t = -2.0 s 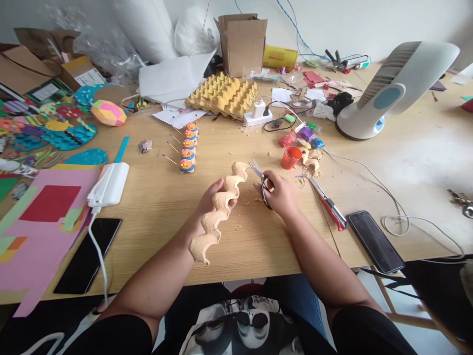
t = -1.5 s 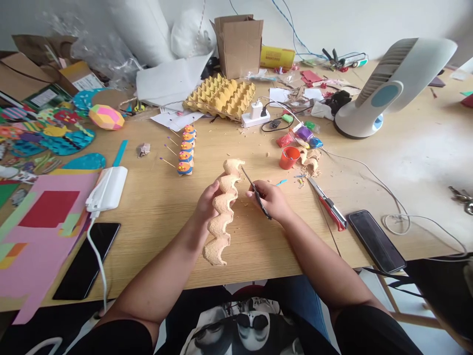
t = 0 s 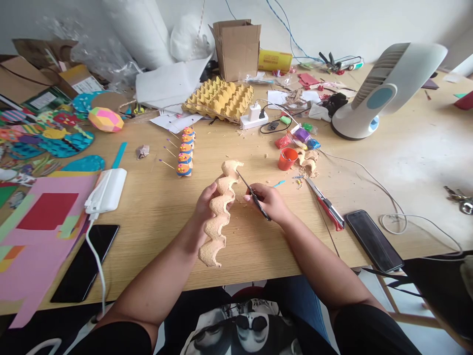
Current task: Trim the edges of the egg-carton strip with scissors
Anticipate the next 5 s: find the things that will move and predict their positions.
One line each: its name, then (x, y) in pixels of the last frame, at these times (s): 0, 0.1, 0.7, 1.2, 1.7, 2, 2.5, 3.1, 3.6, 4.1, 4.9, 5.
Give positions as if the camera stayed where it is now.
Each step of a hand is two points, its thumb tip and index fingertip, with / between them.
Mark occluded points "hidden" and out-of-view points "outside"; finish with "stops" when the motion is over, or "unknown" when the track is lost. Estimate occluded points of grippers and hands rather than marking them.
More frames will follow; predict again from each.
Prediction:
peach egg-carton strip: (221, 209) (220, 209) (221, 209) (220, 208) (221, 209) (218, 210) (208, 203) (206, 202) (206, 202) (201, 202) (226, 213) (231, 212)
black-handled scissors: (252, 193) (252, 193) (252, 193) (256, 192) (259, 188) (257, 183) (257, 181) (258, 180) (260, 180) stops
left hand: (216, 179)/(220, 184) (216, 180)/(220, 186) (217, 181)/(221, 183) (216, 180)/(220, 183) (217, 181)/(222, 179) (218, 179)/(222, 180) (211, 178)/(225, 179) (212, 177)/(220, 183) (213, 177)/(220, 183) (211, 176)/(218, 184) (220, 181)/(227, 176) (224, 184)/(229, 173)
right hand: (240, 198)/(249, 200) (239, 198)/(249, 200) (240, 198)/(250, 199) (242, 195)/(251, 196) (246, 187)/(253, 191) (247, 187)/(255, 184) (252, 185)/(257, 178) (253, 184)/(259, 181) (257, 185)/(260, 180) (255, 186)/(260, 180) stops

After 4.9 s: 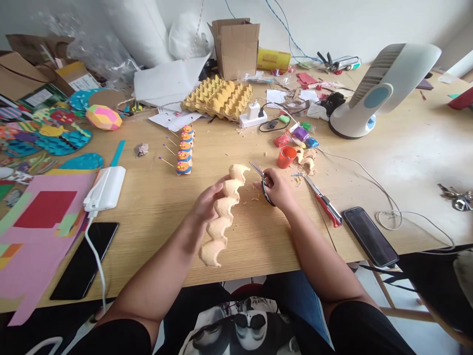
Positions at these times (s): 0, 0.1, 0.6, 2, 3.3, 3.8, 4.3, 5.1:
peach egg-carton strip: (225, 210) (230, 209) (231, 205) (231, 206) (233, 214) (235, 217) stops
black-handled scissors: (263, 178) (261, 176) (257, 180) (255, 182) (270, 172) stops
left hand: (219, 179)/(227, 173) (223, 181)/(229, 171) (222, 177)/(228, 168) (229, 187)/(232, 170) (237, 193)/(243, 178) (241, 196)/(246, 181) (242, 198)/(248, 182) (241, 201)/(249, 184)
right hand: (254, 182)/(261, 178) (252, 183)/(259, 176) (247, 186)/(253, 182) (247, 187)/(253, 188) (259, 174)/(259, 174) (261, 174)/(261, 172) (261, 179)/(261, 173) (264, 184)/(262, 174)

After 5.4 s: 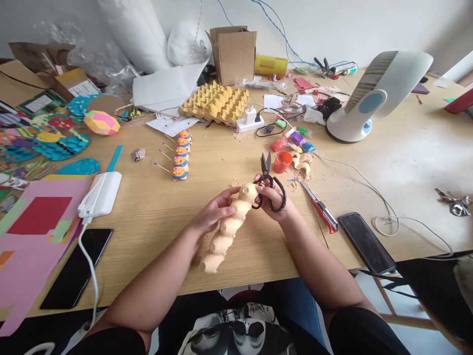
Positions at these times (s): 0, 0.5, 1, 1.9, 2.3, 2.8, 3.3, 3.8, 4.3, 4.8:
peach egg-carton strip: (230, 226) (226, 220) (227, 220) (229, 202) (225, 200) (241, 180) (228, 172) (222, 172) stops
black-handled scissors: (266, 176) (268, 176) (270, 176) (247, 192) (246, 194) (259, 182) (259, 184) (244, 193) (245, 192) (252, 184)
left hand: (236, 208)/(244, 189) (228, 198)/(236, 182) (230, 198)/(236, 182) (221, 182)/(219, 173) (216, 177)/(214, 169) (231, 189)/(234, 178) (225, 187)/(230, 177) (215, 179)/(226, 180) (217, 179)/(225, 180) (215, 179)/(220, 179)
right hand: (256, 187)/(256, 179) (254, 185)/(258, 178) (255, 182)/(260, 177) (235, 205)/(240, 196) (235, 211)/(238, 200) (244, 192)/(250, 183) (246, 191)/(252, 180) (239, 200)/(242, 192) (241, 196)/(243, 191) (246, 190)/(250, 186)

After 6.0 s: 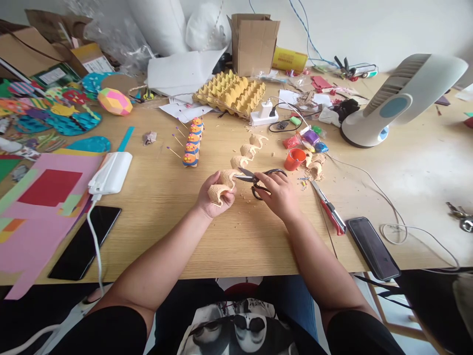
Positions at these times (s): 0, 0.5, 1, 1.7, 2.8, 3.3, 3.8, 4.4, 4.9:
peach egg-carton strip: (238, 166) (238, 165) (237, 165) (237, 165) (236, 166) (236, 166) (234, 166) (233, 164) (252, 172)
black-handled scissors: (254, 179) (256, 178) (255, 178) (255, 178) (256, 177) (256, 177) (258, 177) (267, 172) (269, 180)
left hand: (222, 168)/(228, 174) (223, 168)/(228, 174) (222, 167)/(228, 173) (221, 168)/(227, 172) (222, 169)/(227, 172) (222, 170)/(227, 172) (226, 169)/(227, 170) (223, 172)/(228, 165) (244, 191)/(245, 171)
right hand: (256, 185)/(252, 174) (257, 184)/(253, 173) (258, 184)/(254, 173) (261, 183)/(253, 173) (262, 184)/(255, 173) (263, 184)/(256, 173) (263, 183)/(257, 173) (262, 182)/(265, 172) (255, 187)/(262, 179)

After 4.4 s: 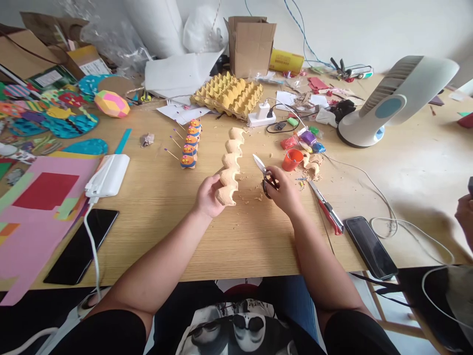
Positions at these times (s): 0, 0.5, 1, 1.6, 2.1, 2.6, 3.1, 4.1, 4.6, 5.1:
peach egg-carton strip: (231, 165) (250, 172) (248, 170) (254, 177) (256, 185) (256, 206) (283, 187) (241, 152) (223, 149) (221, 153)
black-handled scissors: (265, 173) (267, 180) (267, 182) (270, 179) (277, 176) (269, 185) (291, 168) (261, 187) (254, 188) (251, 191)
left hand: (221, 173)/(226, 166) (242, 192)/(243, 172) (240, 190)/(241, 171) (254, 201)/(249, 177) (246, 190)/(248, 179) (219, 166)/(229, 166) (241, 193)/(249, 180) (235, 182)/(238, 172) (230, 175)/(233, 169) (226, 170)/(230, 171)
right hand: (260, 183)/(263, 172) (253, 188)/(260, 180) (254, 185)/(264, 178) (254, 186)/(266, 176) (262, 180)/(269, 174) (263, 201)/(262, 188) (291, 164)/(280, 172) (251, 190)/(256, 183) (249, 197)/(249, 188) (248, 199)/(246, 188)

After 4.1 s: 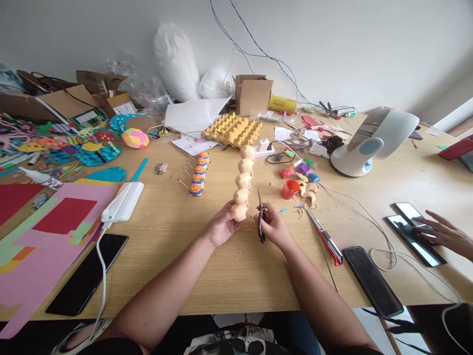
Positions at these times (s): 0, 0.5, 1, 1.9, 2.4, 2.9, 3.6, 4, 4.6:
peach egg-carton strip: (243, 183) (228, 180) (225, 183) (228, 188) (227, 190) (229, 192) (235, 199) (226, 198) (214, 213)
black-handled scissors: (261, 215) (254, 215) (252, 218) (253, 215) (256, 212) (261, 210) (270, 206) stops
left hand: (237, 211)/(240, 200) (233, 204)/(235, 197) (229, 198)/(233, 199) (235, 201)/(241, 201) (235, 199)/(240, 201) (234, 198)/(238, 200) (241, 207)/(241, 207) (244, 214)/(239, 220) unknown
right hand: (251, 218)/(256, 211) (250, 224)/(250, 215) (249, 227)/(247, 215) (250, 223)/(250, 211) (252, 218)/(253, 213) (250, 215)/(255, 211) (258, 211)/(264, 200) (262, 209)/(262, 202) (265, 215)/(260, 205)

